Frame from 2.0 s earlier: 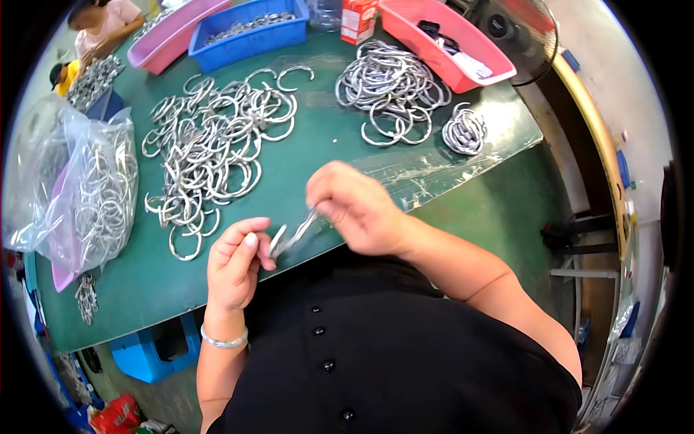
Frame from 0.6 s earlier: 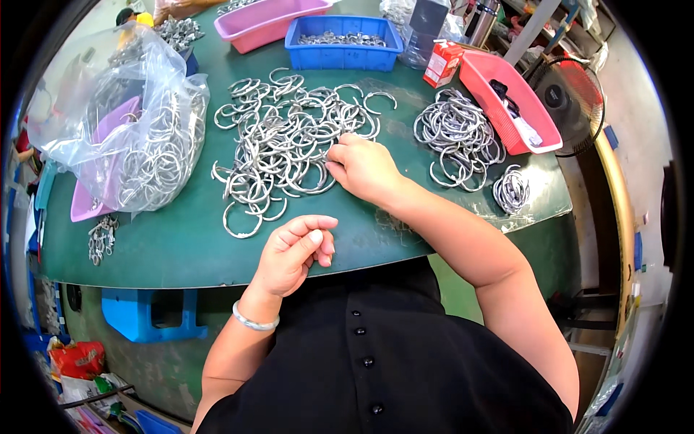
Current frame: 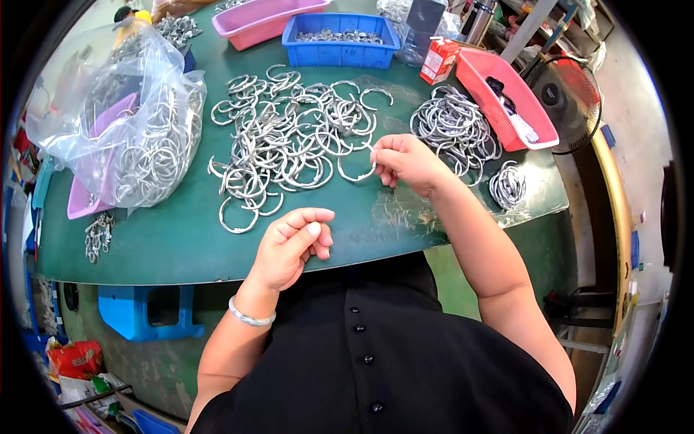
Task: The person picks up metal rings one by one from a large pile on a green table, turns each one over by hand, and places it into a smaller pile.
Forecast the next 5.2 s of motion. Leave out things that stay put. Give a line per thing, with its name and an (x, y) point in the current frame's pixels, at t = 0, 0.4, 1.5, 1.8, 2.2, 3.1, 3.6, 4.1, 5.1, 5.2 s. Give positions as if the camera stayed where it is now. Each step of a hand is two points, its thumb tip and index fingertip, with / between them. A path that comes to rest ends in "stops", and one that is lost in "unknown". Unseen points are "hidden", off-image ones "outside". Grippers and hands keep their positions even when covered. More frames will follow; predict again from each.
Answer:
silver open metal ring: (356, 164) (355, 168) (339, 171) (322, 198) (323, 204) (325, 206) (325, 209) (329, 209) (461, 168) (465, 168)
left hand: (316, 225)/(330, 216) (314, 223)/(327, 212) (304, 214)/(319, 208) (298, 213)/(311, 210) (296, 213)/(309, 213) (303, 219)/(313, 218) (302, 219)/(313, 219) (304, 220)/(314, 218) (312, 225)/(323, 216) (312, 224)/(323, 216)
right hand: (373, 154)/(375, 161) (372, 157)/(375, 165) (357, 158)/(362, 169) (351, 186)/(348, 200) (354, 196)/(347, 209) (354, 209)/(346, 217) (352, 215)/(346, 220) (350, 228)/(345, 222) (474, 158)/(476, 159) (477, 155)/(483, 149)

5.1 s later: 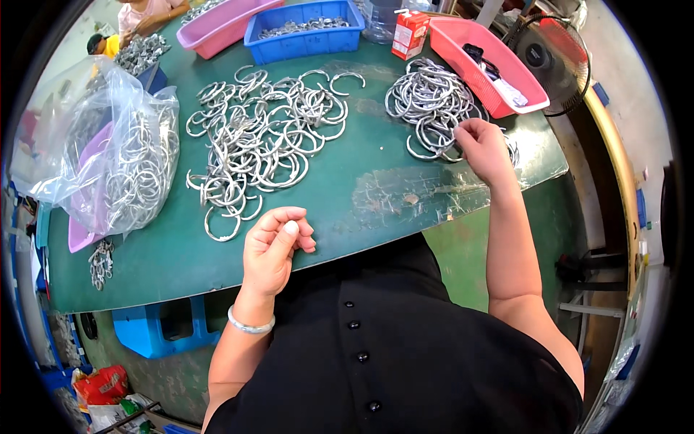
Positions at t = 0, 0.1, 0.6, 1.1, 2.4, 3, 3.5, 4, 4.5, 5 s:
silver open metal ring: hidden hidden (307, 137) (306, 122) (305, 207) (309, 210) (309, 207) (308, 207) (306, 207) (306, 215)
left hand: (291, 223)/(301, 212) (290, 223)/(301, 212) (292, 223)/(300, 212) (291, 223)/(302, 213) (274, 213)/(282, 214) (273, 214)/(282, 214) (271, 214)/(283, 210) (280, 217)/(286, 210) (276, 215)/(283, 209) (280, 226)/(279, 209)
right hand: (456, 129)/(459, 130) (459, 126)/(466, 118) (308, 158)/(312, 147) (315, 117)/(313, 114) (340, 206)/(323, 198) (335, 209)/(328, 202) (336, 208)/(331, 205) (339, 207)/(329, 204) (340, 203)/(327, 204) (337, 209)/(324, 202)

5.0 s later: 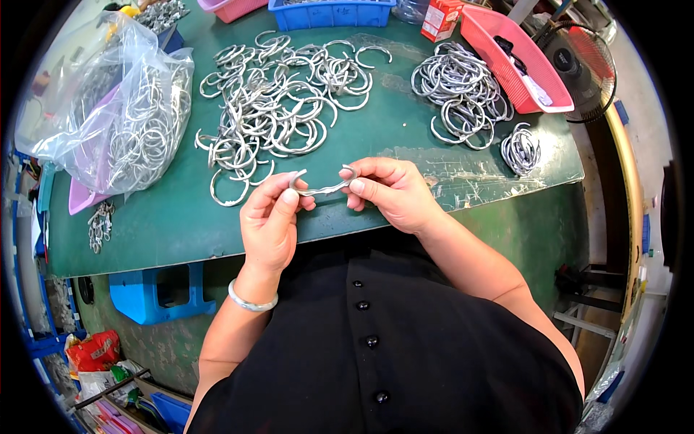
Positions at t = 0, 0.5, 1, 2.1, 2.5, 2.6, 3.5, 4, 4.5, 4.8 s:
silver open metal ring: (323, 184) (339, 186) (318, 187) (323, 187) (328, 186) (339, 192) (337, 201) (79, 59) hidden hidden
left hand: (293, 194)/(294, 175) (314, 208)/(319, 190) (284, 190)/(284, 171) (304, 191)/(318, 184) (294, 204)/(295, 184) (307, 211)/(309, 195) (316, 214)/(317, 195) (65, 96)/(79, 94) (81, 115)/(73, 102) (96, 121)/(83, 95)
right hand: (356, 181)/(343, 174) (356, 180)/(340, 170) (351, 196)/(339, 188) (340, 200)/(342, 190) (362, 182)/(353, 170) (361, 183)/(354, 170) (365, 200)/(360, 192) (365, 189)/(360, 180) (330, 164)/(325, 149) (301, 157)/(305, 149)

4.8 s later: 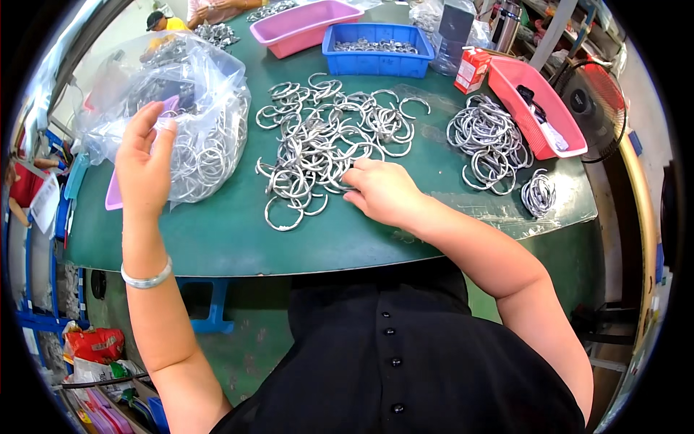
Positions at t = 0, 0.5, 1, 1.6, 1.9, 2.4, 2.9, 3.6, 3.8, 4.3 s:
silver open metal ring: (347, 169) (351, 156) (364, 148) (392, 160) (378, 200) (361, 205) (359, 211) stops
left hand: (169, 125)/(157, 97) (135, 99)/(132, 98) (153, 125)/(141, 96) (319, 221)/(321, 208) (353, 219)/(358, 209) (334, 219)/(342, 215) (330, 218)/(339, 216) (327, 216)/(335, 214) (330, 218)/(338, 215) (330, 220)/(335, 209)
right hand: (352, 193)/(356, 187) (367, 154)/(367, 149) (377, 150)/(381, 154) (406, 167)/(410, 171) (381, 227)/(385, 223) (401, 193)/(393, 185) (392, 200)/(382, 201) (387, 214)/(380, 204) (384, 218)/(382, 208) (387, 220)/(384, 209)

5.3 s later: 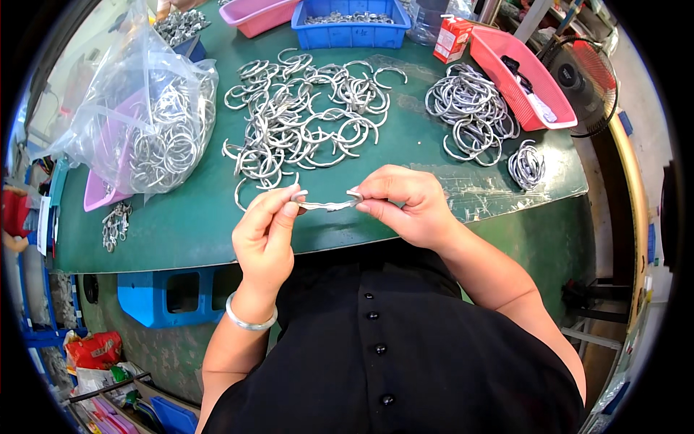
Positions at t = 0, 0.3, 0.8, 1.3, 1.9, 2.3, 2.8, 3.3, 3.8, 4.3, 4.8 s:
silver open metal ring: (327, 202) (327, 208) (331, 209) (329, 198) (339, 211) (349, 208) (380, 223) (154, 179) hidden hidden hidden
left hand: (294, 204)/(297, 187) (306, 202)/(316, 191) (316, 206)/(328, 199) (301, 205)/(301, 187) (306, 219)/(309, 210) (315, 219)/(316, 202) (371, 254)/(370, 214) (159, 174)/(167, 168) (66, 85)/(55, 86) (259, 183)/(258, 169) (291, 201)/(292, 195)
right hand: (364, 206)/(360, 194) (351, 223)/(352, 211) (348, 223)/(351, 211) (367, 203)/(362, 194) (378, 205)/(373, 197) (385, 208)/(386, 197) (396, 204)/(392, 198) (383, 141)/(384, 124) (373, 133)/(376, 131) (372, 123)/(373, 125) (363, 125)/(361, 117)

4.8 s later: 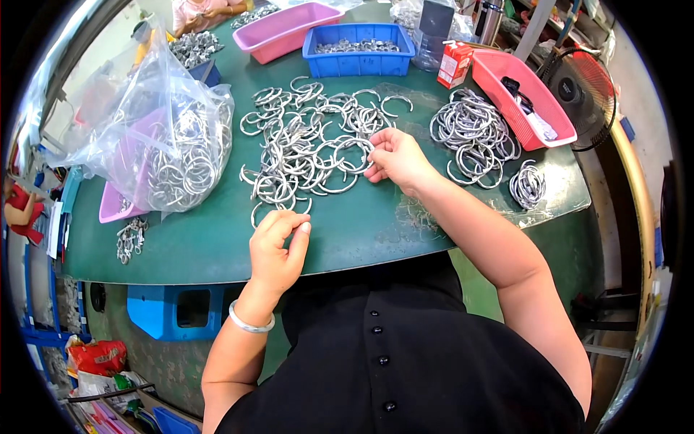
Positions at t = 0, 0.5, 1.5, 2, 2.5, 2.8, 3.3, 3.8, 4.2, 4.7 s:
silver open metal ring: (354, 155) (358, 159) (375, 136) (339, 231) (338, 225) (336, 226) (407, 156) hidden hidden hidden
left hand: (304, 225)/(306, 219) (310, 229)/(312, 225) stops
right hand: (371, 153)/(370, 144) (377, 159)/(374, 147) (392, 139)/(390, 123) (376, 237)/(364, 232) (374, 220)/(364, 208) (369, 224)/(360, 213) (431, 154)/(429, 147) (433, 132)/(433, 120) (373, 179)/(371, 173) (373, 182)/(374, 177)

